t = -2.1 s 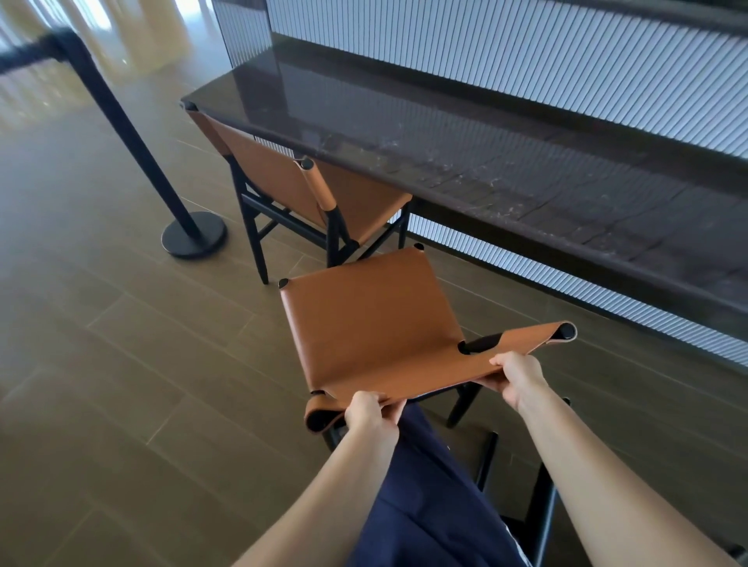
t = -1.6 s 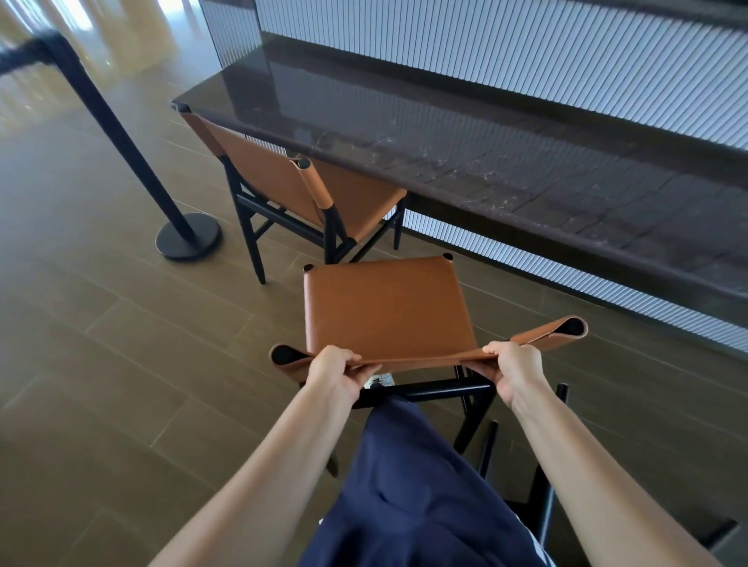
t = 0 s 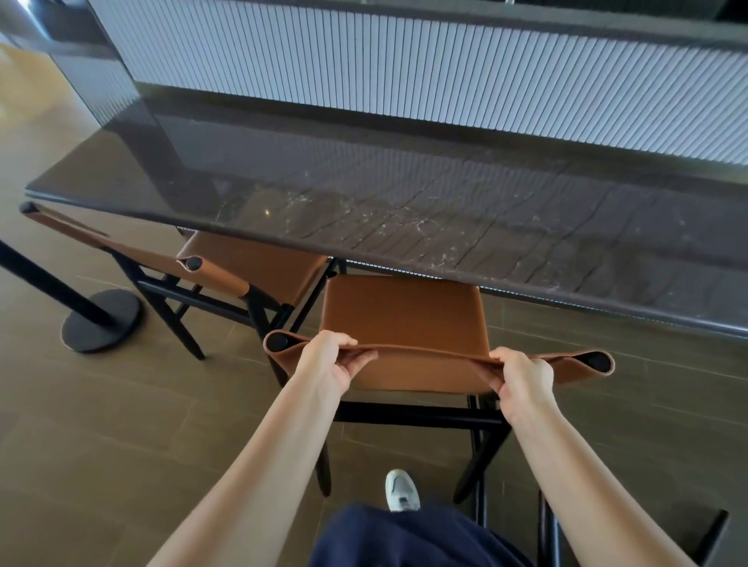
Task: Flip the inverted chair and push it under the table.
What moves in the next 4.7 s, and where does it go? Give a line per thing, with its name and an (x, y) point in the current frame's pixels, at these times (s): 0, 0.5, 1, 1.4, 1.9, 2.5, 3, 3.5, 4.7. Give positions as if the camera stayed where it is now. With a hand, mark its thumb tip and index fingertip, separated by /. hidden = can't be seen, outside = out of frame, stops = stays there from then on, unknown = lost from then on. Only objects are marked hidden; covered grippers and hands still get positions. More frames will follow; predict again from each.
brown leather chair with black legs: (409, 357) (404, 339) (402, 335) (410, 311) (411, 306) (402, 307) (405, 311) stops
left hand: (361, 346)/(356, 333) (361, 316)/(358, 310) (356, 330)/(353, 317) (360, 293)/(360, 282) (357, 278)/(359, 270) (354, 277)/(355, 272) (352, 280)/(354, 274) (353, 298)/(353, 290) (373, 322)/(382, 323)
right hand: (489, 353)/(493, 350) (488, 329)/(495, 323) (483, 345)/(489, 341) (470, 312)/(476, 307) (456, 302)/(462, 298) (449, 299)/(457, 296) (448, 301)/(457, 295) (451, 313)/(458, 307) (461, 365)/(452, 353)

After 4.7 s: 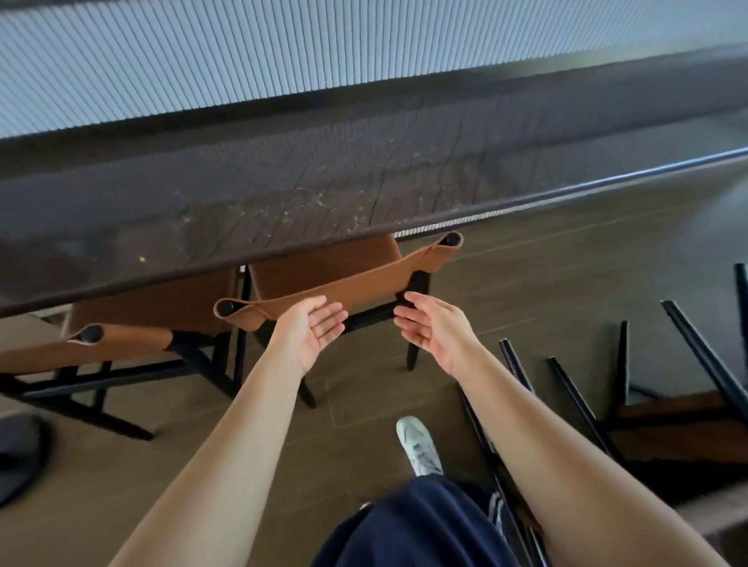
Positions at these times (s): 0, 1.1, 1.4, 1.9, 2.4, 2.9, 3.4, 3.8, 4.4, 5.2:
left hand: (322, 303)/(331, 300) outside outside outside outside outside outside outside outside outside
right hand: (415, 301)/(404, 295) outside outside outside outside outside outside outside outside outside

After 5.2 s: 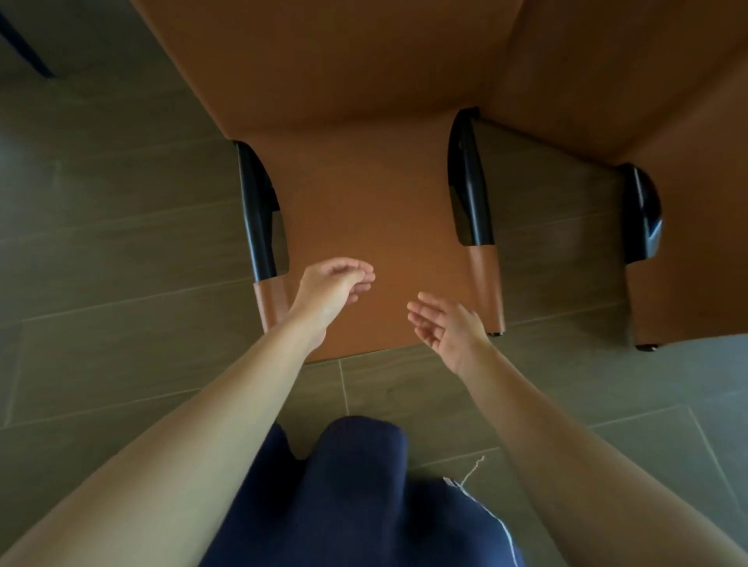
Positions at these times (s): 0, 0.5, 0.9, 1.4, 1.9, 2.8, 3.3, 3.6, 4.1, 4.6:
brown leather chair with black legs: (351, 129) (351, 129) (351, 129) (354, 132) (348, 118) outside outside outside outside outside
left hand: (359, 272)/(372, 269) (355, 327)/(368, 319) (358, 335)/(372, 324) (369, 340)/(386, 327) (361, 351)/(369, 317) (285, 87)/(343, 35) outside unknown
right hand: (427, 300)/(419, 299) (425, 339)/(418, 338) (423, 340)/(415, 340) (421, 330)/(410, 330) (417, 340)/(409, 328) (486, 96)/(473, 60) outside outside outside outside

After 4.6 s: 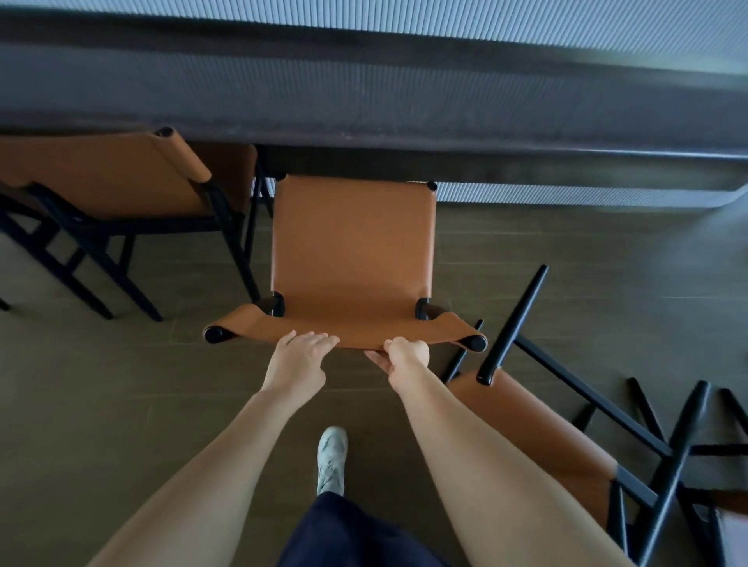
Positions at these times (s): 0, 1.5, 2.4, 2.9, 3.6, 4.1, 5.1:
brown leather chair with black legs: (351, 286) (353, 216) (352, 213) (348, 182) (334, 172) (335, 167) (342, 174)
left hand: (309, 357)/(335, 323) (323, 193)/(332, 190) (308, 210)/(307, 212) (312, 158)/(313, 159) (294, 136)/(296, 137) (300, 139)/(301, 134) (303, 124)/(301, 134)
right hand: (386, 347)/(392, 337) (382, 218)/(385, 229) (394, 210)/(392, 217) (397, 169)/(395, 180) (374, 150)/(374, 153) (373, 148)/(372, 142) (371, 142)/(372, 144)

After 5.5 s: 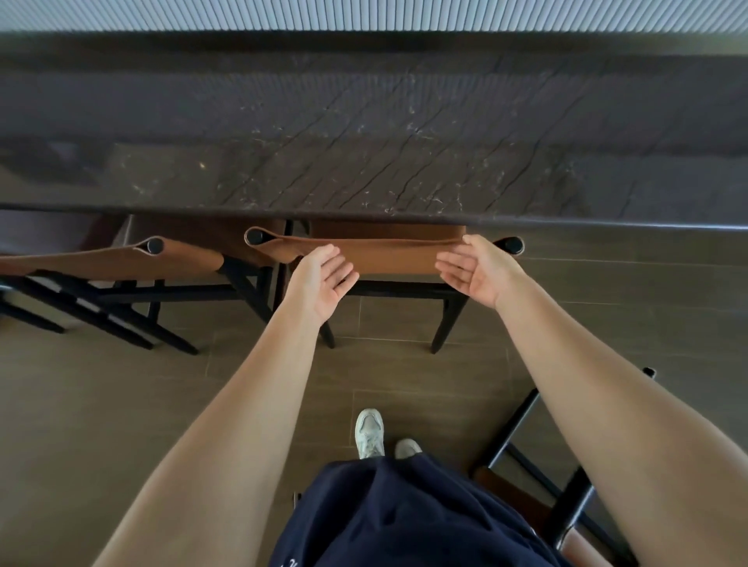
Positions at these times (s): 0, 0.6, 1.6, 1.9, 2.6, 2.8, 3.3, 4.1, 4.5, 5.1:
left hand: (336, 250)/(344, 251) (353, 319)/(363, 306) outside outside outside outside outside outside outside outside
right hand: (461, 241)/(449, 249) (507, 337)/(488, 332) outside outside outside outside unknown

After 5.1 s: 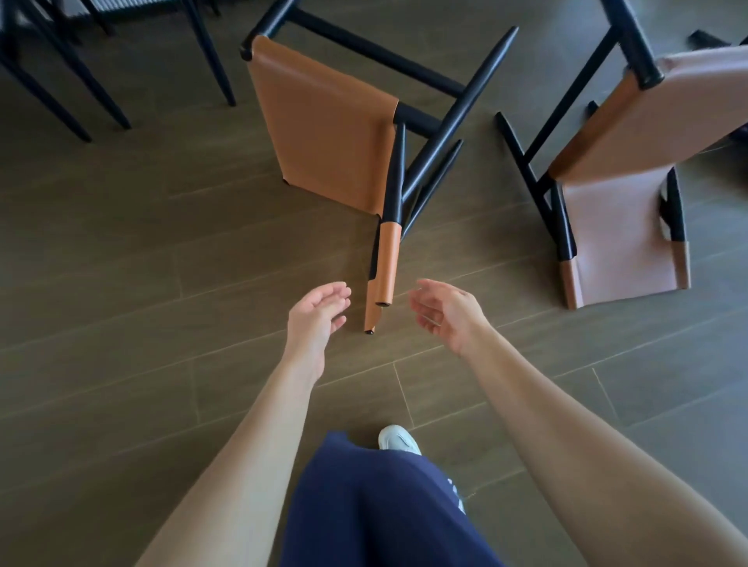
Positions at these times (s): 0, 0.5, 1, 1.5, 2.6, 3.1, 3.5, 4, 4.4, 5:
brown leather chair with black legs: (380, 164) (380, 164) (377, 167) (380, 165) (396, 112) (418, 65) (436, 26) outside outside outside
left hand: (340, 300)/(345, 285) (346, 314)/(353, 295) (365, 324)/(374, 310) (375, 322)/(380, 320) (388, 248)/(387, 244) (425, 139)/(425, 139) (475, 43)/(469, 49) outside outside outside
right hand: (426, 296)/(417, 284) (397, 319)/(390, 307) (378, 323)/(375, 304) (378, 303)/(374, 302) (401, 215)/(393, 225) (447, 108)/(432, 100) (492, 15)/(490, 8) outside outside outside

